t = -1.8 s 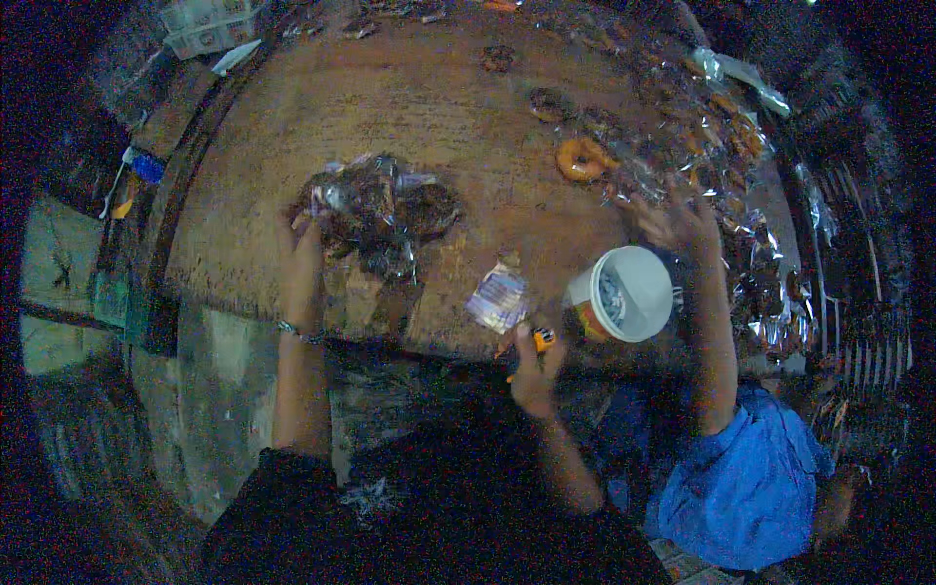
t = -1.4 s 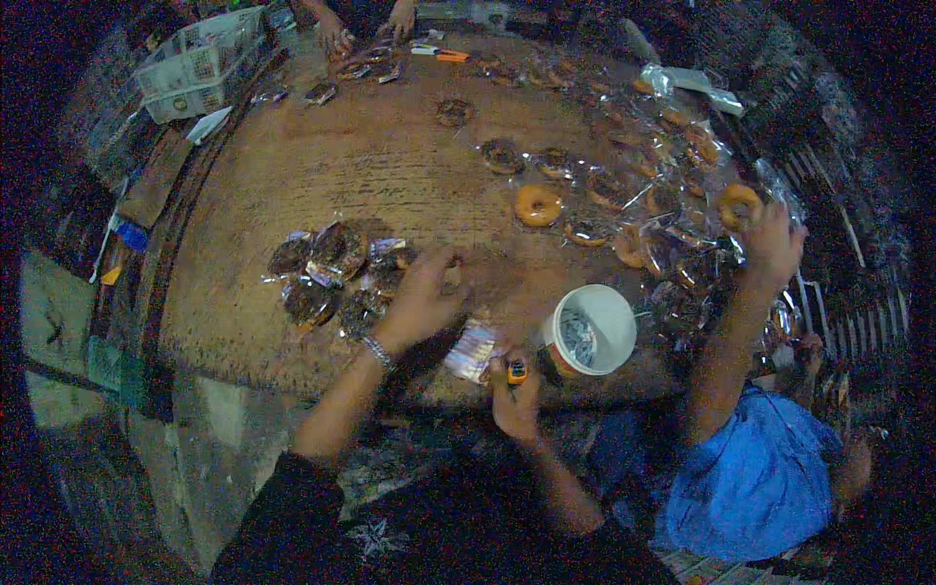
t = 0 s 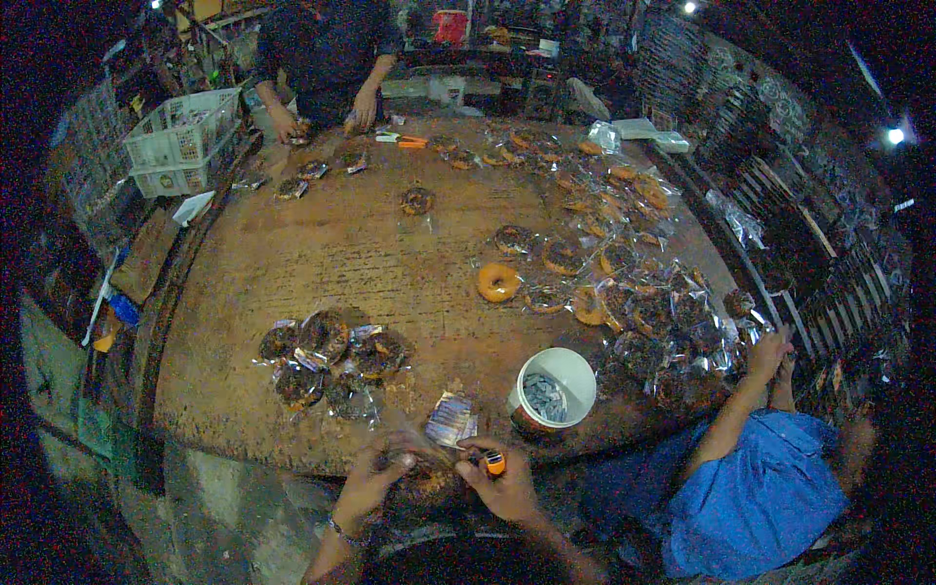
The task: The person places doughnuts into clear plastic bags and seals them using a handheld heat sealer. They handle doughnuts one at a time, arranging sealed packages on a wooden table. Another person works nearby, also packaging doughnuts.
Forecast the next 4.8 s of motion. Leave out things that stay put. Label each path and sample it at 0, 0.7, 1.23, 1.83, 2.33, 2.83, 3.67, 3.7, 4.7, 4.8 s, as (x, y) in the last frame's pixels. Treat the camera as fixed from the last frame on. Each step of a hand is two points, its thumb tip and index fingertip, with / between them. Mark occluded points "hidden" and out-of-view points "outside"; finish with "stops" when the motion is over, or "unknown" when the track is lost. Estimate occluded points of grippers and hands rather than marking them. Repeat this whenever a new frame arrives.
orange handheld stapler-style sealer: (494, 462) (482, 462) (483, 486) (491, 460) (469, 461) (468, 410) (472, 444) (474, 436) (495, 429) (493, 430)
bagged chocolate doughnut: (429, 477) (431, 495) (437, 501) (436, 477) (426, 465) (428, 467) (438, 481) (436, 481) (356, 339) (353, 339)
left hand: (416, 460)/(418, 449) (399, 449)/(425, 456) (430, 470)/(436, 467) (439, 463)/(431, 447) (432, 446)/(415, 428) (417, 447)/(415, 443) (423, 457)/(418, 449) (424, 457)/(418, 450) (348, 337)/(331, 316) (404, 311)/(391, 284)
right hand: (457, 466)/(462, 454) (446, 467)/(449, 460) (443, 479)/(441, 470) (454, 450)/(456, 436) (444, 449)/(444, 440) (451, 408)/(462, 392) (445, 440)/(453, 437) (448, 433)/(455, 429) (473, 425)/(478, 418) (472, 429)/(474, 424)

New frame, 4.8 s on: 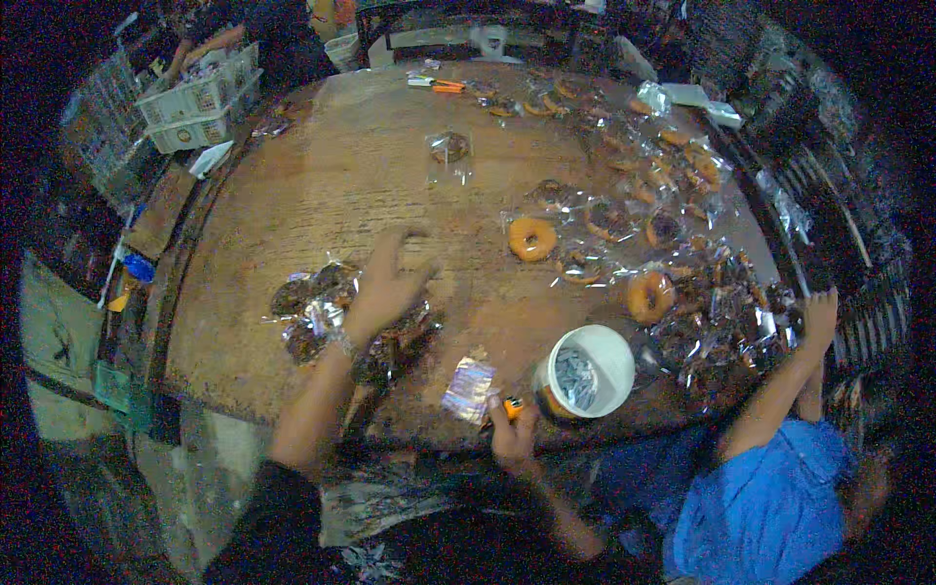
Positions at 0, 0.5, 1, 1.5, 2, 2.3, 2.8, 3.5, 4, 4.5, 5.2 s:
orange handheld stapler-style sealer: (513, 407) (518, 435) (496, 445) (522, 449) (510, 458) (509, 525) (503, 488) (511, 458) (480, 425) (483, 373) (489, 413)
bagged chocolate doughnut: (365, 301) (352, 301) (338, 301) stops
bagged chocolate doughnut: (449, 148) (453, 156) (445, 429) (448, 467) (437, 497) (429, 488) (422, 468) (444, 465) (443, 455) stops
left hand: (426, 268)/(414, 237) (456, 180)/(450, 158) (460, 439)/(453, 390) (443, 457)/(447, 429) (404, 440)/(442, 456) (455, 502)/(429, 456) (439, 469)/(432, 427) (456, 446)/(444, 425) (442, 426)/(436, 412) (439, 430)/(438, 421) (432, 426)/(432, 412)
right hand: (491, 404)/(494, 398) (504, 421)/(530, 398) (438, 447)/(477, 399) (483, 434)/(490, 432) (459, 457)/(468, 454) (453, 507)/(462, 492) (465, 471)/(468, 456) (471, 447)/(468, 430) (454, 419)/(457, 407) (473, 373)/(479, 359) (454, 411)/(462, 399)

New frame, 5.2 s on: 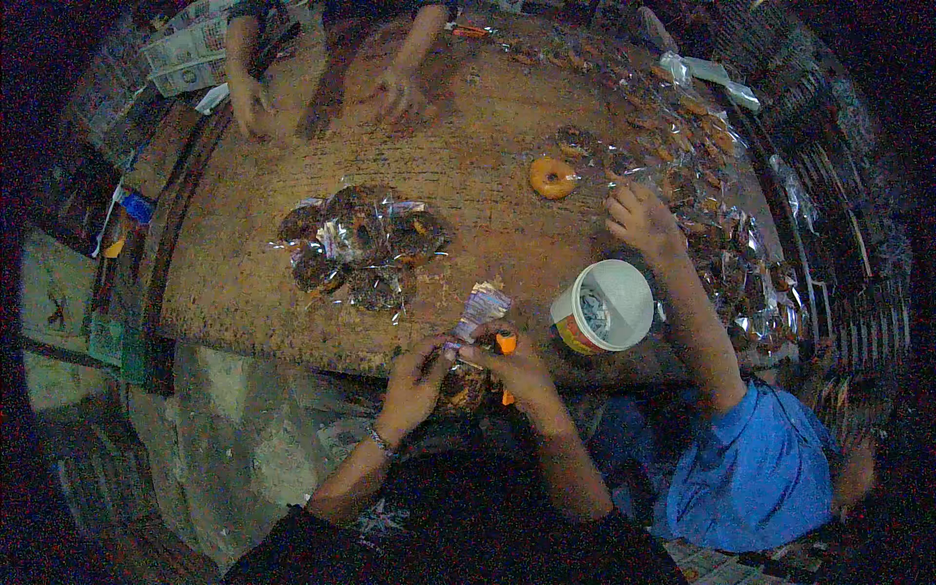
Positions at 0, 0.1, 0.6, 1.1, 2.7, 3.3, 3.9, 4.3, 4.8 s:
orange handheld stapler-style sealer: (506, 345) (531, 316) (517, 341) (525, 348) (428, 374) (438, 355) (449, 402) (452, 412) (470, 411)
bagged chocolate doughnut: (464, 386) (464, 382) (464, 389) (289, 198) hidden hidden hidden hidden (248, 167)
bagged golden doughnut with chocolate side: (553, 177) (553, 177) (553, 177) (553, 177) (375, 391) (412, 399) (425, 407) (435, 413) (449, 422)
left hand: (449, 355)/(449, 341) (446, 355)/(443, 343) (468, 375)/(461, 357) (257, 253)/(256, 246) (332, 359)/(336, 335) (424, 379)/(420, 354) (425, 366)/(421, 344) (423, 368)/(418, 346) (420, 402)/(411, 390)
right hand: (471, 341)/(478, 330) (502, 310)/(502, 311) (489, 319)/(495, 311) (505, 332)/(505, 333) (407, 387)/(415, 365) (428, 363)/(445, 336) (421, 406)/(428, 385) (426, 409)/(426, 394) (440, 399)/(444, 382)

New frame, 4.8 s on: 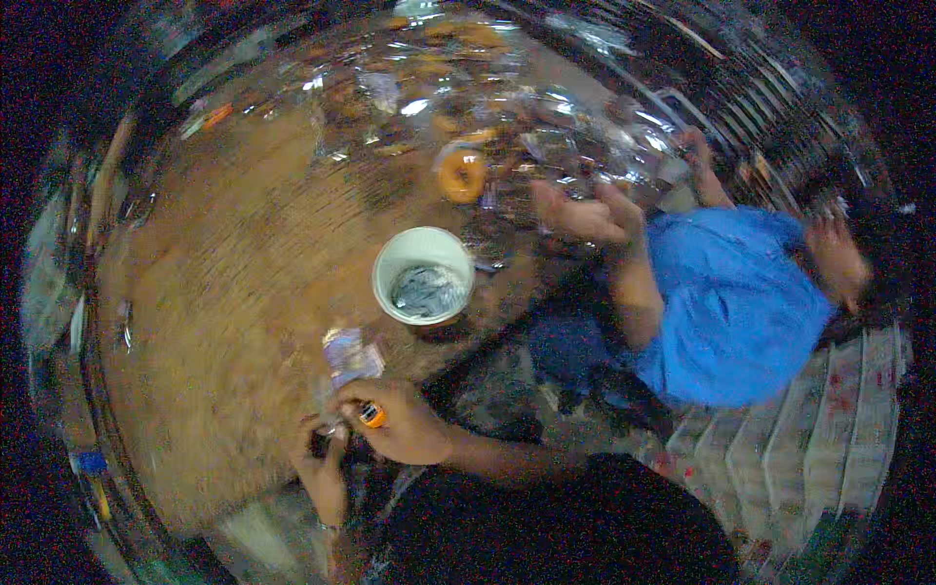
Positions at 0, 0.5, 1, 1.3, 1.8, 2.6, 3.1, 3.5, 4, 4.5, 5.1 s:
orange handheld stapler-style sealer: (371, 415) (390, 397) (380, 394) (366, 333) (368, 336) (381, 325) (382, 368) (408, 353) (425, 342) (445, 333) (440, 339)
bagged golden doughnut with chocolate side: (355, 436) (344, 432) (355, 435) (343, 429) (358, 427) (350, 432) (369, 436) (137, 360) (159, 281) stops
stack of small printed paper labels: (351, 357) (351, 357) (351, 357) (351, 357) (351, 357) (351, 357) (351, 357) (351, 357) (351, 357) (385, 359) (387, 363)
left hand: (342, 433)/(331, 427) (354, 421)/(333, 407) (357, 412)/(341, 398) (330, 408)/(326, 399) (342, 409)/(340, 402) (336, 421)/(328, 412) (368, 423)/(356, 411) (214, 428)/(212, 419) (361, 387)/(333, 365) (402, 374)/(375, 324) (417, 381)/(372, 345)
right hand: (339, 421)/(332, 403) (354, 410)/(348, 406) (360, 400)/(353, 388) (355, 335)/(358, 316) (352, 341)/(354, 332) (360, 325)/(355, 345) (356, 367)/(361, 372) (378, 349)/(382, 361) (400, 352)/(401, 346) (423, 339)/(423, 334) (413, 347)/(414, 350)

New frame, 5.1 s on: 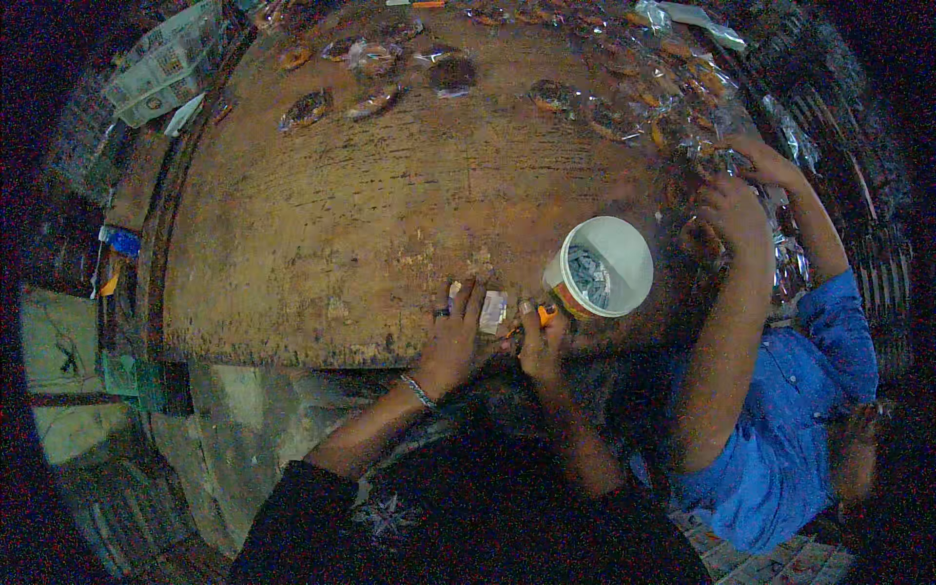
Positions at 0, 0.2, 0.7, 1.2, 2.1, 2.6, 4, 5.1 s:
orange handheld stapler-style sealer: (546, 314) (549, 314) (551, 318) (564, 335) (549, 322) (557, 331) (549, 327) (543, 332)
stack of small printed paper labels: (490, 310) (488, 308) (499, 309) (508, 303) (506, 318) (502, 309) (490, 308) (499, 315)
left hand: (503, 341)/(481, 285) (507, 340)/(503, 294) (493, 348)/(474, 286) (514, 341)/(535, 297) (476, 338)/(501, 293) (486, 326)/(518, 308) (480, 335)/(495, 319) (489, 336)/(508, 309)
right hand: (518, 308)/(515, 310) (524, 305)/(523, 312) (534, 307)/(533, 307) (541, 328)/(537, 324) (527, 315)/(525, 318) (539, 317)/(534, 320) (528, 318)/(528, 320) (517, 325)/(521, 317)

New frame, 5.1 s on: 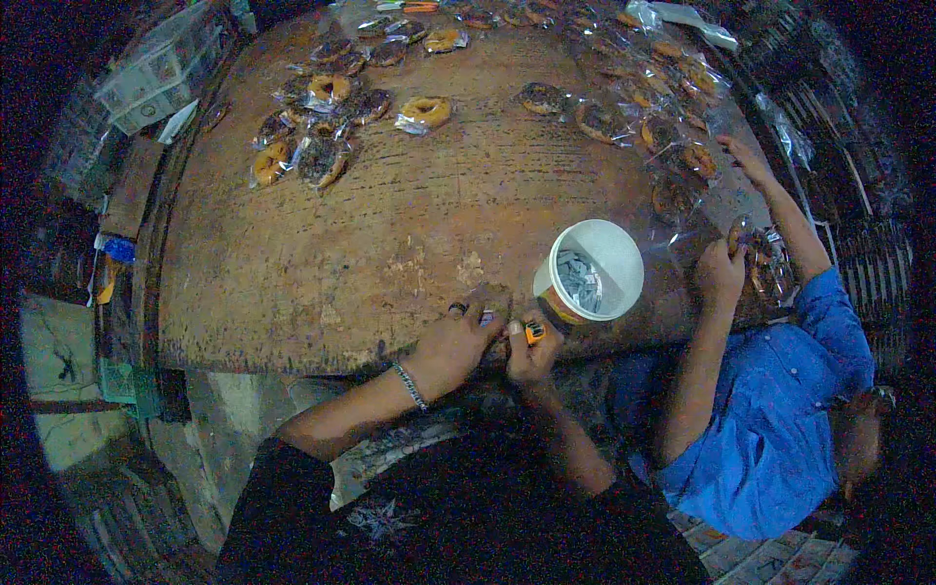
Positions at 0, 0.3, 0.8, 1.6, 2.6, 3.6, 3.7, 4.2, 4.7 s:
orange handheld stapler-style sealer: (534, 332) (530, 330) (538, 303) (516, 326) (526, 305) (500, 345) (498, 349) (488, 366) (500, 382)
bagged chocolate doughnut: (540, 98) (540, 98) (540, 98) (529, 132) (463, 234) (437, 365) (439, 375) (438, 391) (451, 401)
stack of small printed paper labels: (488, 316) (480, 319) (467, 323) stops
left hand: (480, 337)/(498, 310) (476, 334)/(495, 301) (502, 219)/(507, 201) (528, 141)/(512, 120) (462, 236)/(459, 208) (433, 352)/(435, 349) (438, 359)/(446, 357) (432, 347)/(434, 338) (457, 362)/(463, 366)
right hand: (507, 325)/(511, 318) (507, 323)/(513, 326) (615, 247)/(570, 232) (672, 271)/(664, 249) (503, 302)/(514, 308) (469, 340)/(478, 352) (471, 337)/(480, 352) (455, 362)/(461, 354) (454, 374)/(454, 352)

